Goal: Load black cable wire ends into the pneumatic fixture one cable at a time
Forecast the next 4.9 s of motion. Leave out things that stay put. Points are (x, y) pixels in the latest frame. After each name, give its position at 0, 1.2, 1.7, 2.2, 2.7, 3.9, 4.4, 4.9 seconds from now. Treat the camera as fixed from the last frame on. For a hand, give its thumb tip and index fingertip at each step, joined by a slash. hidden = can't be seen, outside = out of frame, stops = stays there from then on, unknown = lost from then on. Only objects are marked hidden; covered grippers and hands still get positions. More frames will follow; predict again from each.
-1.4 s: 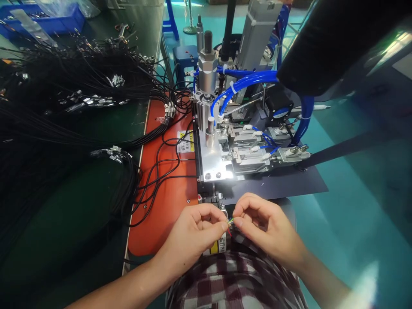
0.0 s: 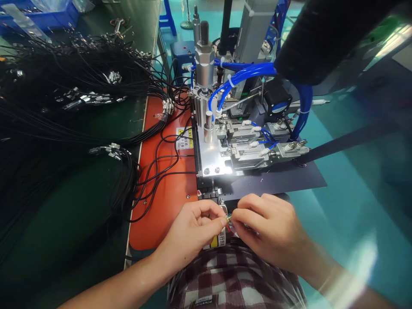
black cable with colored wire ends: (228, 220) (228, 219) (226, 218) (228, 218) (227, 217) (226, 210) (219, 191) (219, 189)
left hand: (232, 219)/(225, 225) (233, 217)/(225, 225) (230, 218)/(225, 227) (230, 217)/(225, 226) (230, 216)/(225, 222) (222, 211)/(228, 216) (208, 200)/(218, 193) (206, 199)/(218, 191)
right hand: (238, 217)/(236, 225) (231, 214)/(234, 224) (230, 212)/(232, 222) (233, 216)/(230, 220) (229, 220)/(233, 224) (230, 206)/(233, 216) (224, 187)/(229, 197) (222, 186)/(226, 195)

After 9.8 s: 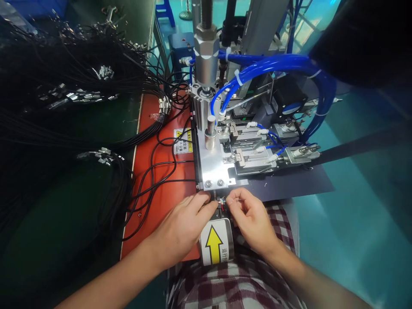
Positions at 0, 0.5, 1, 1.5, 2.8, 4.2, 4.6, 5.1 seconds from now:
black cable with colored wire ends: (219, 202) (219, 202) (218, 202) (218, 203) (219, 201) (219, 202) (220, 201) (203, 205)
left hand: (207, 214)/(218, 205) (206, 214)/(218, 205) (207, 213)/(218, 206) (204, 213)/(218, 205) (206, 216)/(218, 204) (206, 217)/(218, 203) (203, 215)/(217, 205) (184, 236)/(189, 209)
right hand: (227, 198)/(229, 206) (228, 197)/(226, 200) (226, 199)/(227, 207) (225, 207)/(226, 214) (225, 192)/(226, 205) (226, 194)/(226, 204) stops

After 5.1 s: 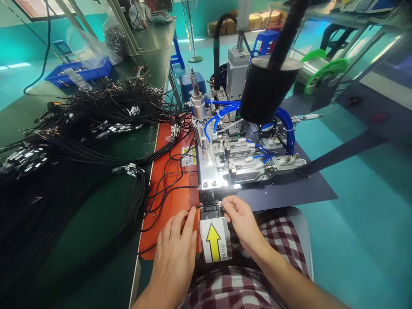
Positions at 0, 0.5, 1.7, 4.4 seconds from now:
black cable with colored wire ends: (205, 206) (203, 207) (199, 207) (189, 189)
left hand: (190, 231)/(194, 209) (190, 230)/(195, 208) (189, 231)/(193, 210) (96, 260)/(121, 220)
right hand: (222, 198)/(223, 207) (223, 197)/(224, 209) (250, 212)/(249, 219) unknown

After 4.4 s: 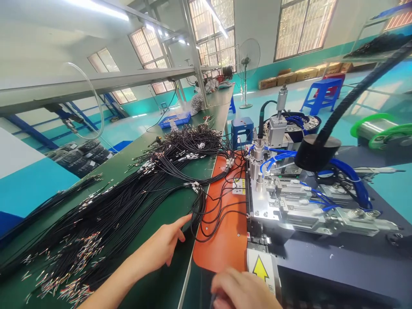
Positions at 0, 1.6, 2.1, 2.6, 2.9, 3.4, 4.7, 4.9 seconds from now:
black cable with colored wire ends: hidden (254, 244) (280, 272) (276, 274) (287, 276) (279, 249) (274, 248) (276, 252)
left hand: (178, 236)/(191, 216) (181, 236)/(186, 226) (246, 272)/(249, 284) (284, 282)/(283, 282) (294, 275)/(291, 291) (284, 252)/(281, 257) (276, 243)/(271, 250) (278, 247)/(273, 255)

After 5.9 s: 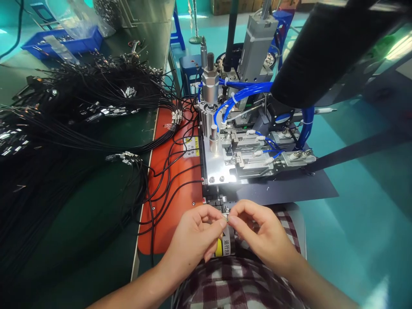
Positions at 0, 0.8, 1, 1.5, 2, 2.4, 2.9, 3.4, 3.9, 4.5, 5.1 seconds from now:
black cable with colored wire ends: (227, 218) (228, 218) (226, 221) (227, 222) (228, 221) (228, 222) (229, 224) (230, 224) (231, 230) (232, 229) (234, 237)
left hand: (229, 216)/(223, 224) (229, 216)/(224, 224) (228, 217)/(223, 225) (229, 218)/(224, 225) (227, 218)/(226, 223) (229, 218)/(226, 225) (228, 220)/(228, 227) (231, 222)/(229, 225) (233, 227)/(233, 228) (235, 228)/(229, 234) (236, 233)/(231, 239)
right hand: (230, 217)/(232, 227) (230, 219)/(233, 229) (226, 225)/(230, 235) (230, 221)/(233, 227) (230, 221)/(232, 226) (231, 220)/(235, 227) (231, 220)/(235, 230) (232, 221)/(236, 233) (232, 227)/(238, 239) (237, 227)/(240, 235) (236, 232)/(242, 242)

